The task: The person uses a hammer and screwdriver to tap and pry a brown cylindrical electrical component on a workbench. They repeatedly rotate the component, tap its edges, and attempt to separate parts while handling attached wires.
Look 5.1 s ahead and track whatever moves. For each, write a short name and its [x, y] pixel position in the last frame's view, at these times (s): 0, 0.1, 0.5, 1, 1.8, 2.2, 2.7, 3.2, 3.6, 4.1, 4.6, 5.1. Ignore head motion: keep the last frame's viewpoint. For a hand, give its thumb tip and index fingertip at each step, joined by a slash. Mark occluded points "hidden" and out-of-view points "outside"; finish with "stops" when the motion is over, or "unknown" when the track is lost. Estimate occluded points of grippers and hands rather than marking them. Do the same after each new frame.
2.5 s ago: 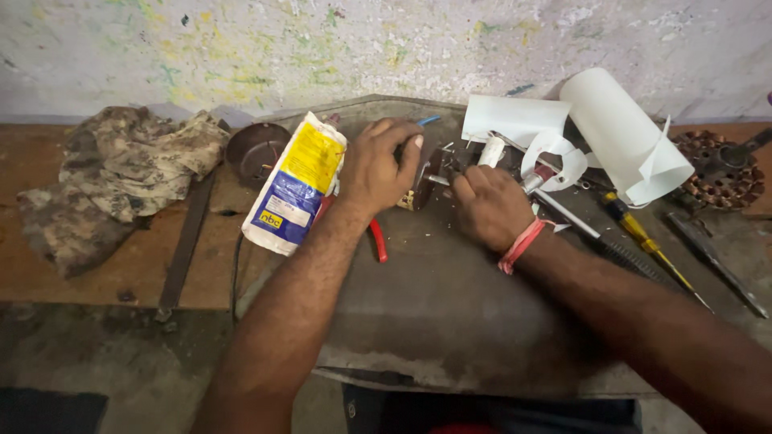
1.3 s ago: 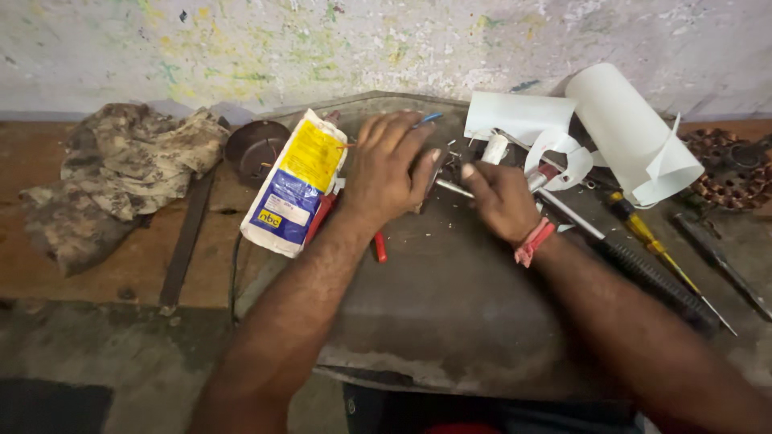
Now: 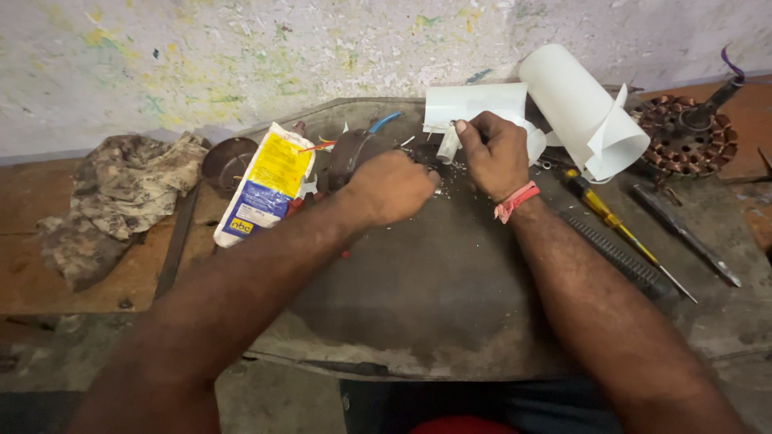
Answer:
left hand: [422, 190]/[419, 188] [424, 187]/[423, 183] [417, 192]/[413, 193] [424, 189]/[422, 186] [419, 190]/[415, 191] [421, 193]/[415, 196] [442, 210]/[439, 198] [458, 195]/[446, 180] [468, 197]/[442, 194] [455, 197]/[443, 182] [456, 202]/[446, 186] [460, 196]/[441, 188]

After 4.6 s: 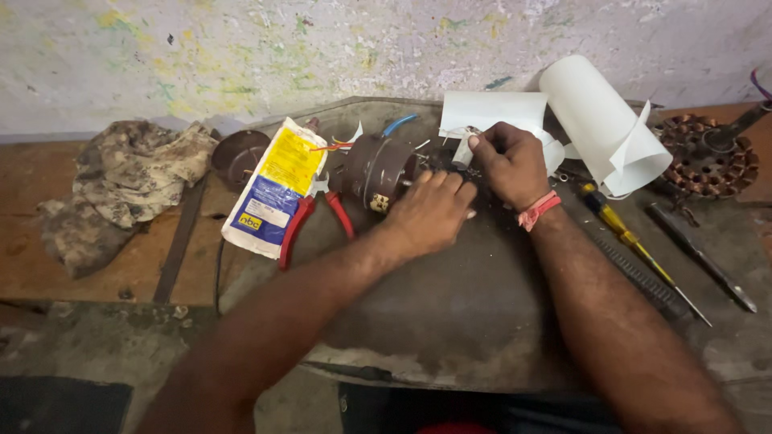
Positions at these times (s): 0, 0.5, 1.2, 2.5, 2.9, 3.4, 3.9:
left hand: [476, 211]/[467, 193] [478, 204]/[459, 195] [478, 216]/[457, 199] [443, 175]/[407, 133] [399, 177]/[400, 125] [361, 189]/[415, 187] [419, 177]/[421, 139]
right hand: [473, 138]/[479, 148] [472, 138]/[477, 148] [473, 138]/[479, 148] [473, 143]/[479, 150] [472, 137]/[477, 150] [468, 141]/[476, 151] [445, 179]/[443, 153]

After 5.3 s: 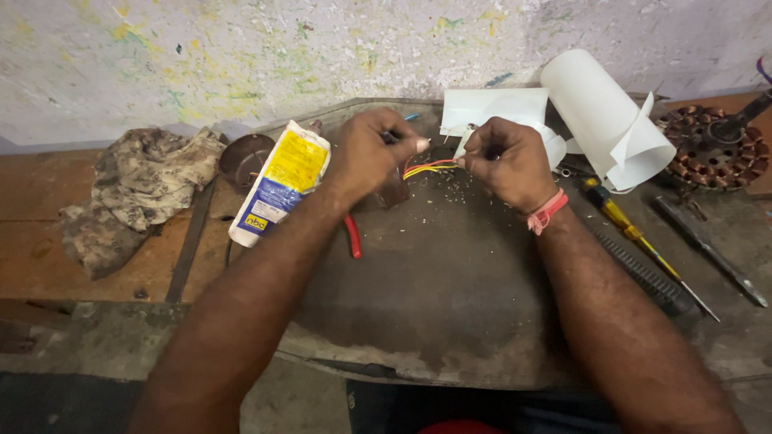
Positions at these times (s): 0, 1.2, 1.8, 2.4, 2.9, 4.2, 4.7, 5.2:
brown cylindrical motor with shaft and wires: [384, 176] [374, 171] [402, 192] [405, 181] [405, 185] [407, 186] [405, 185] [414, 182]
left hand: [420, 145]/[411, 142] [337, 192]/[336, 184] [363, 193]/[363, 195] [368, 178]/[369, 165] [365, 166]/[365, 182] [365, 172]/[366, 188] [362, 177]/[363, 181] [303, 167]/[310, 183]
right hand: [464, 161]/[472, 152] [467, 149]/[476, 150] [424, 235]/[413, 151] [425, 209]/[431, 135] [431, 223]/[432, 139] [429, 226]/[432, 145] [427, 223]/[430, 145] [429, 215]/[433, 139]

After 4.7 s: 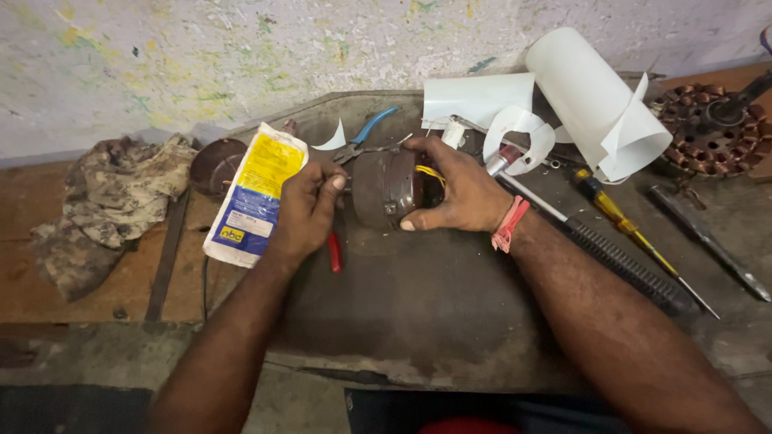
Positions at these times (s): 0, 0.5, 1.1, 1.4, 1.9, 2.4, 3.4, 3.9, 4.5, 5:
brown cylindrical motor with shaft and wires: [385, 188] [393, 185] [393, 190] [395, 184] stops
left hand: [339, 181]/[342, 185] [277, 175]/[286, 191] [376, 199]/[371, 197] [427, 204]/[412, 203] [415, 196]/[373, 150] stops
right hand: [407, 229]/[408, 144] [410, 219]/[411, 137] [423, 181]/[421, 159] [431, 180]/[429, 176] [464, 189]/[458, 178] [460, 196]/[456, 192] [452, 177]/[461, 172] [448, 176]/[453, 168] [454, 176]/[454, 167] [449, 183]/[453, 174]

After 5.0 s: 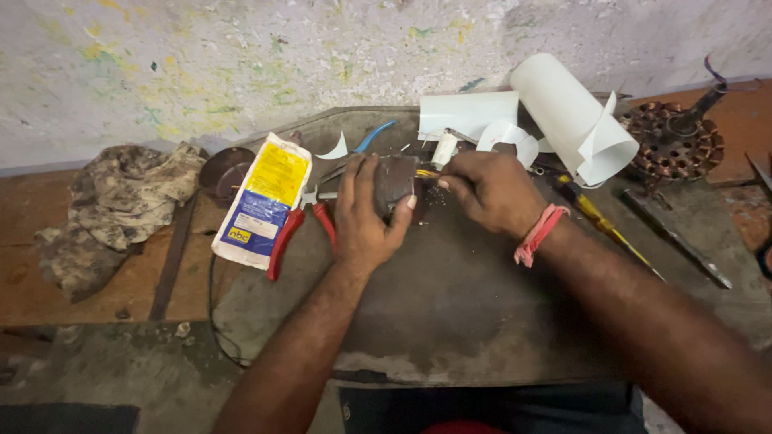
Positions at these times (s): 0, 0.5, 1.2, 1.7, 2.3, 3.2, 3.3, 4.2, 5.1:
brown cylindrical motor with shaft and wires: [394, 186] [396, 187] [393, 187] [395, 186] [401, 186] [377, 187] [381, 185] [381, 191] [382, 192]
long thin metal bolt: hidden hidden hidden [476, 136] [462, 157] [442, 188] [439, 186] [421, 204] hidden
left hand: [409, 199]/[371, 157] [412, 202]/[372, 157] [416, 206]/[371, 156] [428, 213]/[357, 147] [407, 232]/[408, 143] [378, 160]/[390, 141] [376, 159]/[383, 142] [376, 171]/[383, 148] [375, 172]/[381, 148]
right hand: [441, 185]/[444, 177] [442, 185]/[452, 179] [438, 184]/[451, 174] [484, 149]/[488, 155] [483, 165]/[488, 170] [460, 192]/[462, 187] [456, 194]/[459, 188] [436, 207]/[436, 198] [409, 215]/[418, 205]

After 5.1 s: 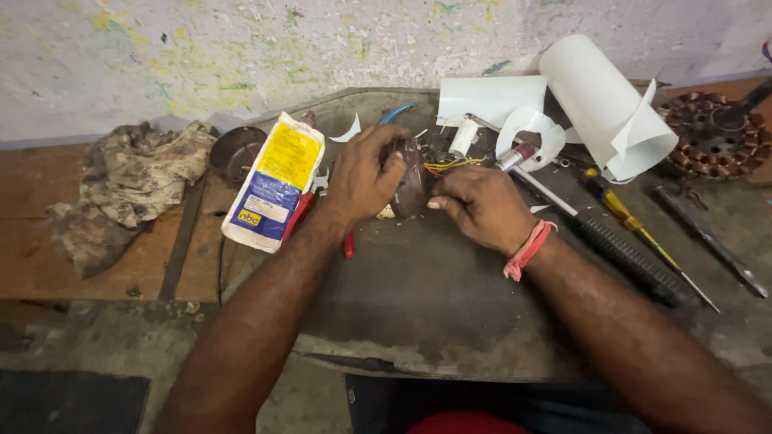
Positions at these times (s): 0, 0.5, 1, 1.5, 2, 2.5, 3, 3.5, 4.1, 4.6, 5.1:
brown cylindrical motor with shaft and wires: [401, 180] [398, 180] [400, 176] [398, 179] [399, 179] [397, 179] [411, 179] [407, 176] [385, 166] stops
long thin metal bolt: hidden hidden [447, 194] [433, 198] [432, 198] [435, 198] [465, 166] [502, 142] [458, 163] [430, 157] [423, 163]
left hand: [394, 158]/[402, 132] [394, 158]/[402, 134] [393, 159]/[400, 132] [394, 157]/[401, 132] [393, 158]/[401, 133] [405, 209]/[413, 131] [425, 201]/[418, 130] [426, 155]/[373, 142] [397, 169]/[367, 122] [395, 162]/[378, 121] [398, 168]/[382, 123]
right hand: [429, 205]/[439, 195] [441, 202]/[444, 195] [461, 187]/[465, 186] [438, 206]/[444, 195] [433, 205]/[442, 198] [442, 203]/[447, 198] [490, 147]/[488, 150] [549, 128]/[543, 130] [492, 165]/[504, 167] [455, 173]/[469, 174] [445, 176]/[465, 178]

